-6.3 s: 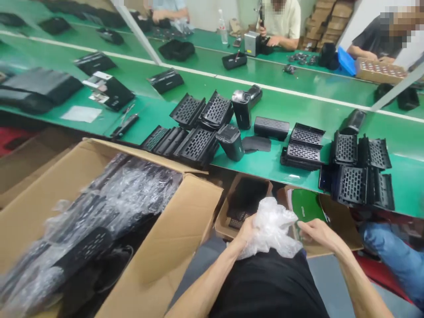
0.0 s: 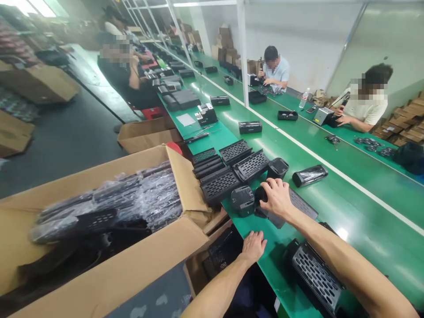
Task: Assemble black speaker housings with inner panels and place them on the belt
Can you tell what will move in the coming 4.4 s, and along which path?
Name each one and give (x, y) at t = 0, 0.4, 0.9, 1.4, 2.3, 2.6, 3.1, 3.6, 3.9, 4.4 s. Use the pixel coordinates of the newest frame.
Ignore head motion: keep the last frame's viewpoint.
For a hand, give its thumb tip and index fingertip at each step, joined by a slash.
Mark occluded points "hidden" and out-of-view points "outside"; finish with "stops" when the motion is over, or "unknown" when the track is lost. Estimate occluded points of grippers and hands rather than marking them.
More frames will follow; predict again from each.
black speaker housing: (262, 200) (259, 184) (254, 186) stops
black perforated grille panel: (317, 276) (317, 276) (317, 276) (317, 276) (317, 276) (311, 279) (313, 279) (327, 284) (326, 277) (325, 272)
black fabric mesh sheet: (274, 217) (274, 217) (270, 207) (274, 215) (307, 292) (310, 278) (310, 279) (323, 284) (322, 277) (322, 273)
left hand: (265, 240)/(263, 241) (266, 240)/(265, 240) (265, 242)/(265, 242) (263, 237)/(262, 241) (302, 267)/(302, 268) (297, 252)/(294, 245) (301, 252)/(293, 251) (315, 252)/(303, 248) (313, 244)/(301, 242) (311, 241)/(303, 237)
right hand: (262, 199)/(261, 186) (256, 190)/(252, 177) (274, 213)/(275, 215) (278, 222)/(280, 223) (331, 304)/(338, 299) (338, 303)/(344, 301) (337, 301)/(336, 298) (362, 302)/(351, 302) (361, 295)/(351, 296) (361, 287)/(351, 292)

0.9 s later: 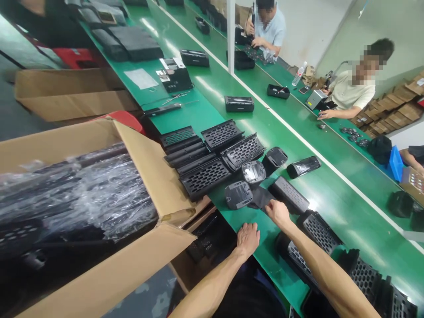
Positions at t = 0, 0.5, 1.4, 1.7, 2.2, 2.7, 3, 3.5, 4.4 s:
black perforated grille panel: (295, 257) (295, 257) (295, 257) (300, 262) (301, 263) (318, 272) (318, 266) (319, 264) (328, 263)
black fabric mesh sheet: (263, 198) (265, 204) (302, 277) (300, 261) (301, 263) (318, 272) (318, 266) (319, 264) (327, 263)
left hand: (257, 232)/(256, 230) (255, 227)/(254, 231) (299, 258)/(297, 258) (291, 242)/(287, 235) (296, 243)/(287, 241) (314, 248)/(302, 243) (313, 241)/(300, 237) (313, 239)/(302, 232) (315, 247)/(309, 232)
right hand: (268, 205)/(268, 207) (269, 212)/(271, 212) (321, 285)/(324, 278) (322, 279)/(325, 275) (322, 278)/(319, 274) (348, 283)/(336, 280) (349, 278)/(336, 276) (349, 273)/(338, 273) (359, 272)/(348, 272)

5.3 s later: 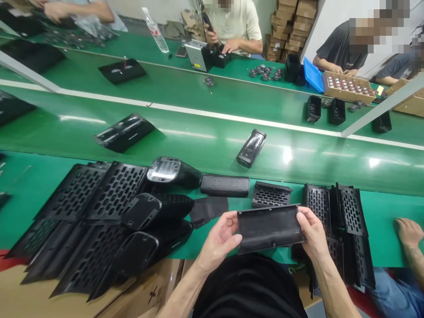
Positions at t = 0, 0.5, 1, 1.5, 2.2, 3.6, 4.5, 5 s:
black speaker housing: (251, 148) (251, 148) (251, 138) (252, 128) (256, 203) (259, 196) (255, 197) (262, 197)
black perforated grille panel: (270, 229) (246, 221) (215, 202) (207, 202) (233, 210) (254, 211) (257, 214) (262, 214)
black fabric mesh sheet: (270, 229) (247, 221) (216, 203) (208, 202) hidden hidden hidden hidden
left hand: (239, 234)/(240, 217) (240, 194)/(257, 207) (196, 190)/(225, 187) (184, 193)/(221, 185) (222, 202)/(249, 182) (215, 200)/(218, 144) (236, 215)/(225, 169) unknown
right hand: (297, 213)/(295, 211) (262, 175)/(263, 179) unknown

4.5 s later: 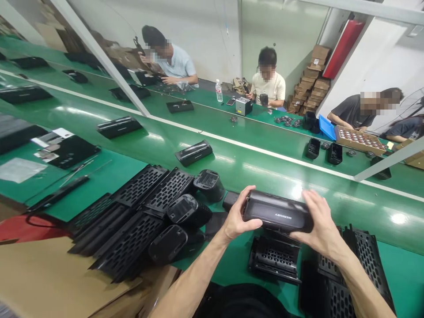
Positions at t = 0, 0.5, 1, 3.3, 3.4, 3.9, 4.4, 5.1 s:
black perforated grille panel: (277, 229) (279, 232) (279, 220) hidden hidden hidden hidden hidden
black fabric mesh sheet: (216, 225) (216, 225) (216, 225) (244, 236) (245, 239) (277, 254) (279, 252) (273, 252)
right hand: (292, 230)/(299, 194) (301, 230)/(307, 206) (308, 211)/(300, 209) (249, 237)/(250, 232) (246, 244)/(246, 248) (297, 257)/(302, 255) (299, 243)/(299, 243) (293, 244)/(293, 242)

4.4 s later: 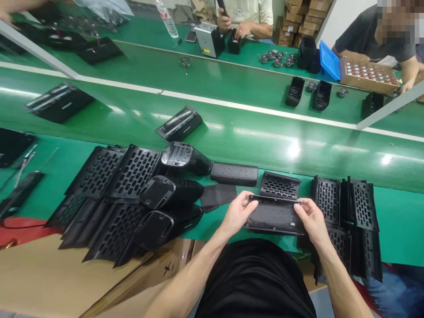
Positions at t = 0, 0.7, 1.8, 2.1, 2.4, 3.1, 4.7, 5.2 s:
black perforated grille panel: (275, 216) (267, 219) (269, 218) (269, 219) (267, 217) (260, 214) (252, 221) (204, 198)
black fabric mesh sheet: (275, 216) (269, 219) (271, 218) (271, 219) (269, 217) (265, 215) (260, 221) (222, 198)
left hand: (257, 201)/(255, 199) (244, 217)/(245, 195) (245, 225)/(247, 195) (243, 225)/(246, 196) (242, 224)/(245, 195) (238, 222)/(240, 195) (234, 191)/(250, 205) (194, 195)/(223, 188)
right hand: (295, 205)/(296, 203) (289, 209)/(289, 204) (295, 206)/(293, 203) (297, 204)/(293, 201) (295, 202)/(293, 200) (288, 200)/(290, 198) (270, 188)/(272, 190) (200, 119)/(211, 128)

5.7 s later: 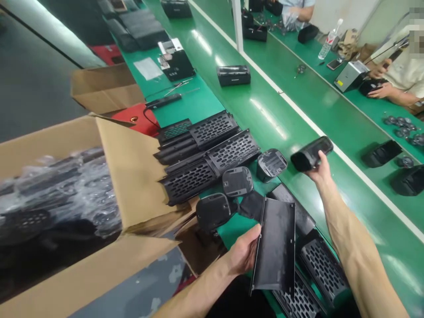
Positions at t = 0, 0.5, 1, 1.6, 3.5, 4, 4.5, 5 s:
black speaker housing: (311, 154) (336, 204) outside outside hidden hidden outside outside
black perforated grille panel: (288, 252) (301, 263) (325, 298) outside hidden outside outside outside
black fabric mesh sheet: (288, 252) (301, 263) (326, 299) hidden hidden hidden hidden hidden

